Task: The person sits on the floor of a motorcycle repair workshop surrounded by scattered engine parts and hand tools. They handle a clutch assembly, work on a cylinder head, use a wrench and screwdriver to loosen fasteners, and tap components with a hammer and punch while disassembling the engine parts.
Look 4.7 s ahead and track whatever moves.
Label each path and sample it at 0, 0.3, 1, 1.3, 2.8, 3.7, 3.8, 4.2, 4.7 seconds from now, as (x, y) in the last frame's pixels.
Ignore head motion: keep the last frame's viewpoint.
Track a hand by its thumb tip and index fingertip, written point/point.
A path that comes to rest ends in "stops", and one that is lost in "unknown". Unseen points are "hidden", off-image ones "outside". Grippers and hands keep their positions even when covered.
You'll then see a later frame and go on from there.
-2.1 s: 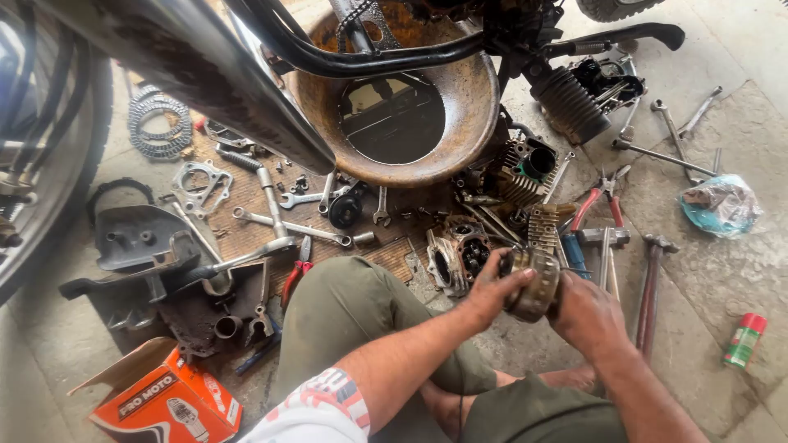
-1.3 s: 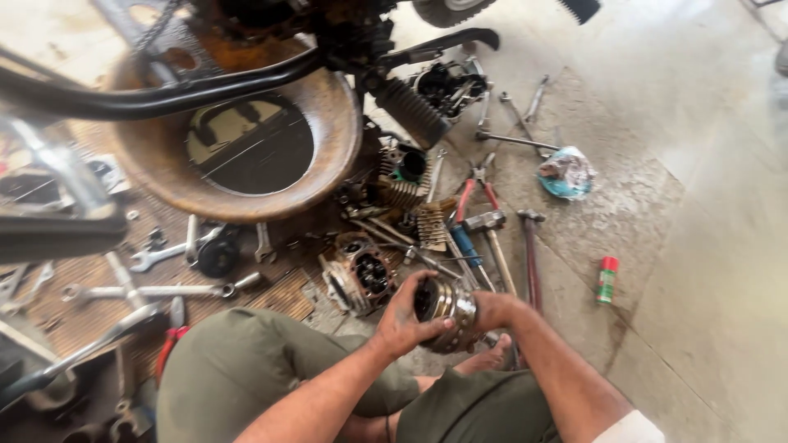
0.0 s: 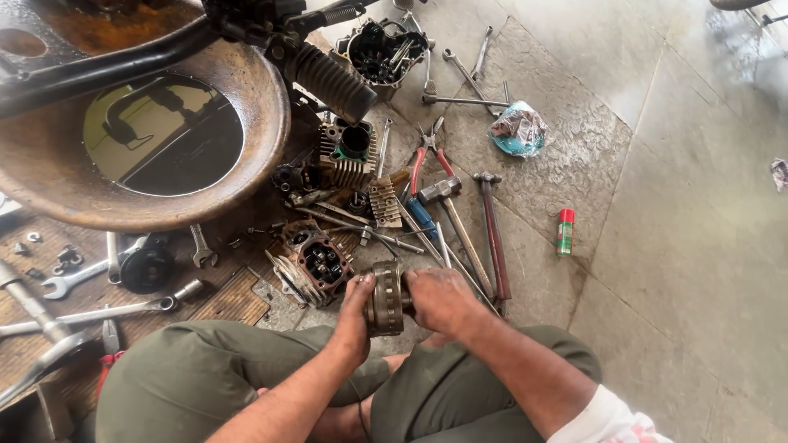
round metal clutch drum: (385, 299) (392, 311) (377, 292) (400, 311) (366, 264) outside outside outside outside
steel socket puller with sliding bar: (409, 299) (420, 308) (420, 280) (514, 219) (493, 220) stops
left hand: (368, 279)/(376, 278) (381, 292)/(378, 283) (346, 274)/(378, 270) (363, 280)/(406, 286) (328, 257)/(360, 244) outside outside outside unknown
right hand: (412, 304)/(416, 286) (430, 322)/(422, 305) (418, 308)/(407, 277) (497, 217)/(503, 192) (371, 288)/(361, 212) (402, 234)/(393, 197) (402, 232)/(393, 196) (402, 230)/(399, 200) (397, 223)/(394, 219)

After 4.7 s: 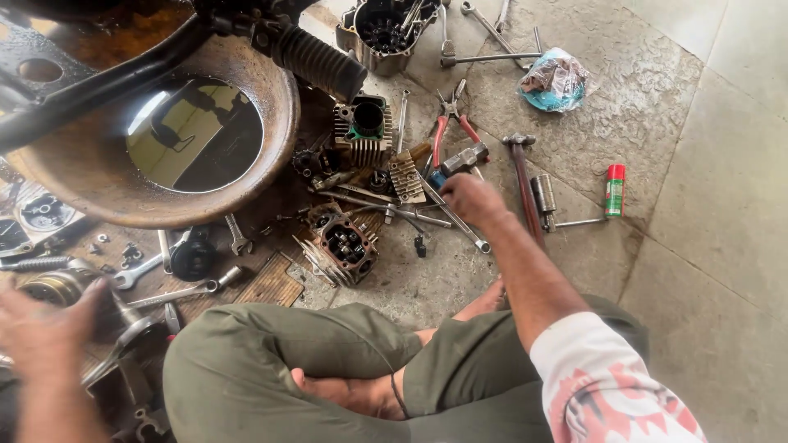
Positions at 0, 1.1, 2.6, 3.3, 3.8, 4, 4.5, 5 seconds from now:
thin metal punch: hidden (383, 217) hidden hidden (419, 202) (398, 226) (383, 224) (375, 226)
right hand: (446, 201)/(443, 197) (393, 222)/(400, 218) (461, 182)/(462, 172) (497, 209)/(494, 195) (429, 232)/(423, 220) (406, 237)/(403, 231) (394, 230)/(395, 223) (380, 229)/(387, 228)

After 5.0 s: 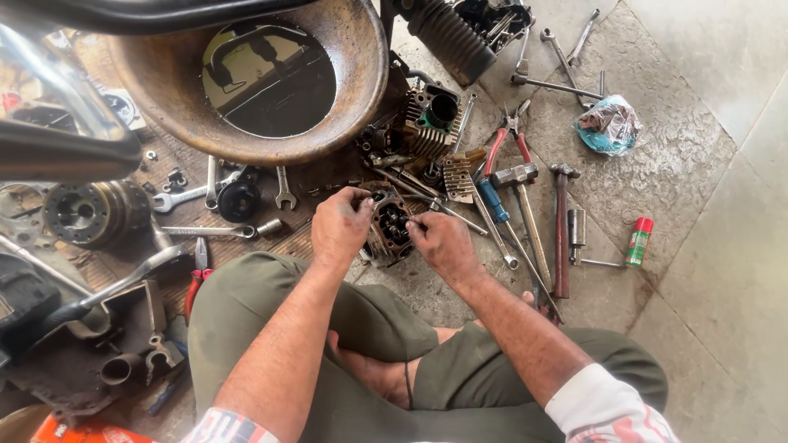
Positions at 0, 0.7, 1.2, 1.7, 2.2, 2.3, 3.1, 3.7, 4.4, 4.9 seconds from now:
ball-peen hammer with dark red handle: (561, 231) (561, 231) (561, 231) (561, 231) (561, 231) (561, 231) (561, 231) (567, 232) (577, 244) (558, 207)
finned cylinder head with valve gear: (387, 228) (388, 220) (386, 224) (390, 227) (393, 228) (394, 227) (392, 230) (403, 232) stops
thin metal punch: (408, 219) (409, 216) (398, 214) (406, 212) (407, 212) (407, 212) (413, 218) (435, 224) (435, 224) hidden
left hand: (370, 200)/(366, 195) (393, 253)/(384, 194) (387, 222)/(394, 207) (395, 220)/(396, 210) (395, 219)/(394, 209) (396, 219)/(394, 209) (401, 217)/(388, 211) (424, 227)/(406, 215) (419, 225)/(403, 211) (419, 224)/(402, 213)
right hand: (409, 224)/(414, 226) (410, 222)/(416, 217) (402, 225)/(405, 214) (413, 219)/(412, 215) (415, 213)/(414, 208) (412, 215)/(412, 211) (413, 222)/(419, 209) (556, 235)/(575, 243) (560, 249)/(564, 241) (530, 235)/(539, 227)

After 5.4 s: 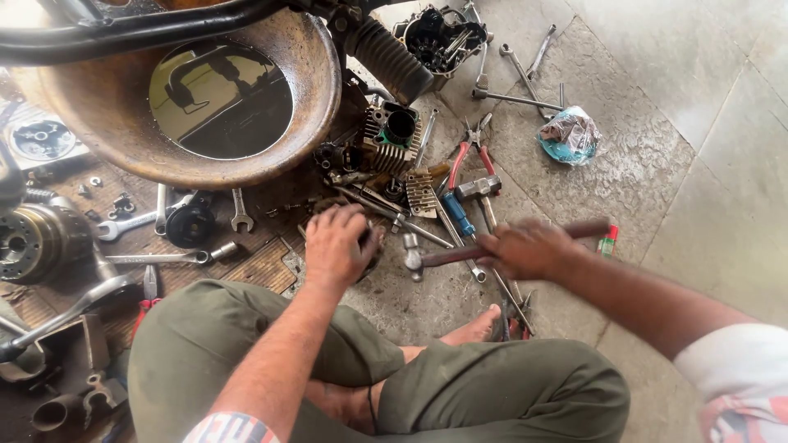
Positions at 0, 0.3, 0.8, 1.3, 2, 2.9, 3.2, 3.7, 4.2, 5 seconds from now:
ball-peen hammer with dark red handle: (499, 247) (502, 299) (510, 271) (454, 253) (406, 324) (376, 333) stops
finned cylinder head with valve gear: (361, 245) (361, 247) (362, 244) (346, 234) (357, 240) (340, 234) (326, 242) (313, 247) (331, 220) (356, 230)
thin metal punch: hidden hidden hidden hidden hidden hidden hidden (352, 206) (369, 211) (395, 219)
left hand: (380, 239)/(363, 227) (380, 234)/(363, 225) (377, 231)/(359, 218) (354, 234)/(343, 192) (373, 222)/(361, 208) (343, 215)/(330, 204) (331, 223)/(314, 212) (284, 212)/(272, 208) (315, 219)/(292, 208) (369, 256)/(362, 196)
right hand: (480, 278)/(485, 259) (497, 303)/(494, 281) (493, 293)/(503, 274) (437, 230)/(440, 232) (391, 294)/(398, 295) (378, 197)/(351, 215) (330, 202)/(348, 201) (333, 231)/(346, 206) (357, 232)/(358, 197) (382, 232)/(384, 224)

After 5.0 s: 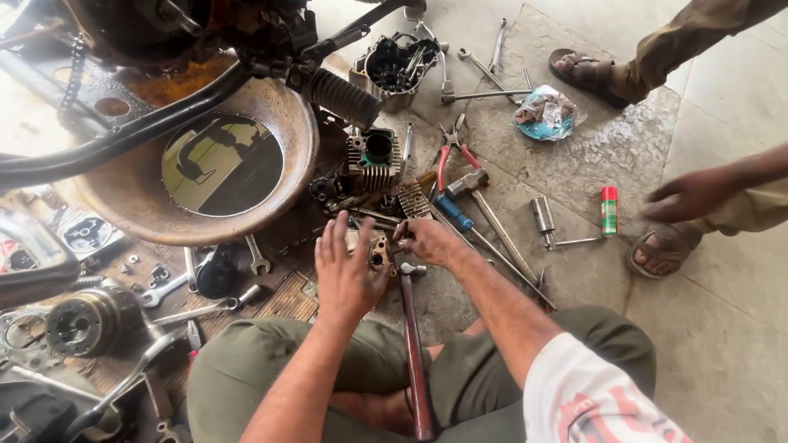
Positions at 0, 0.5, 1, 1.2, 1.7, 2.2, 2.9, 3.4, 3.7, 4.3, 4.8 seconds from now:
thin metal punch: (405, 230) (399, 232) (397, 235) (395, 237) (383, 241) (387, 241) hidden hidden hidden hidden hidden
left hand: (385, 270)/(361, 219) (377, 257)/(377, 238) (372, 258)/(374, 236) (367, 253)/(371, 233) (368, 251)/(373, 230) (368, 252)/(372, 231) (376, 265)/(375, 236) (376, 261)/(378, 232) (372, 254)/(370, 225) (345, 227)/(338, 220) (344, 223)/(342, 217)
right hand: (397, 246)/(398, 238) (393, 249)/(389, 245) (406, 244)/(388, 237) (400, 237)/(395, 231) (387, 238)/(385, 243) (391, 238)/(389, 243) (388, 243)/(386, 245) (391, 245)/(388, 241) (392, 244)/(388, 245) (388, 231)/(391, 247) (389, 230)/(390, 244)

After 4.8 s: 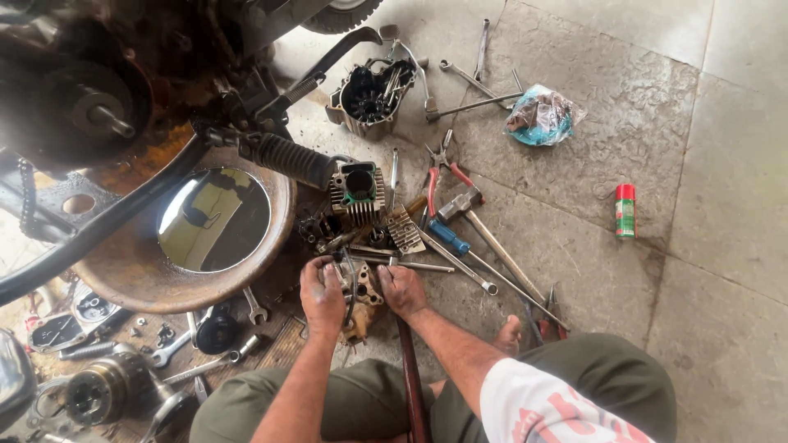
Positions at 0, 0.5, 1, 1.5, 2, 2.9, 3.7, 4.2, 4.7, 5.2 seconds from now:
ball-peen hammer with dark red handle: (411, 379) (411, 379) (432, 378) (483, 225) (470, 270) (465, 268) (466, 271) (486, 275) stops
finned cylinder head with valve gear: (353, 287) (346, 284) (331, 286) (319, 293) (313, 294) (315, 292) (313, 282) (312, 287) (330, 283) (330, 284)
left hand: (328, 265)/(327, 257) (310, 269)/(308, 262) (381, 307)/(368, 259) (363, 316)/(358, 261) (363, 319)/(355, 263) (365, 320)/(356, 265) (362, 321)/(353, 278) (359, 319)/(358, 266) (357, 311)/(362, 255) (357, 317)/(346, 247)
right hand: (380, 263)/(384, 275) (418, 259)/(418, 263) (407, 317)/(421, 313) (460, 223)/(457, 227) (456, 282)/(463, 274) (454, 276)/(466, 269) (445, 285)/(462, 276) (452, 283)/(461, 263) (367, 266)/(357, 259) (357, 262)/(357, 270)

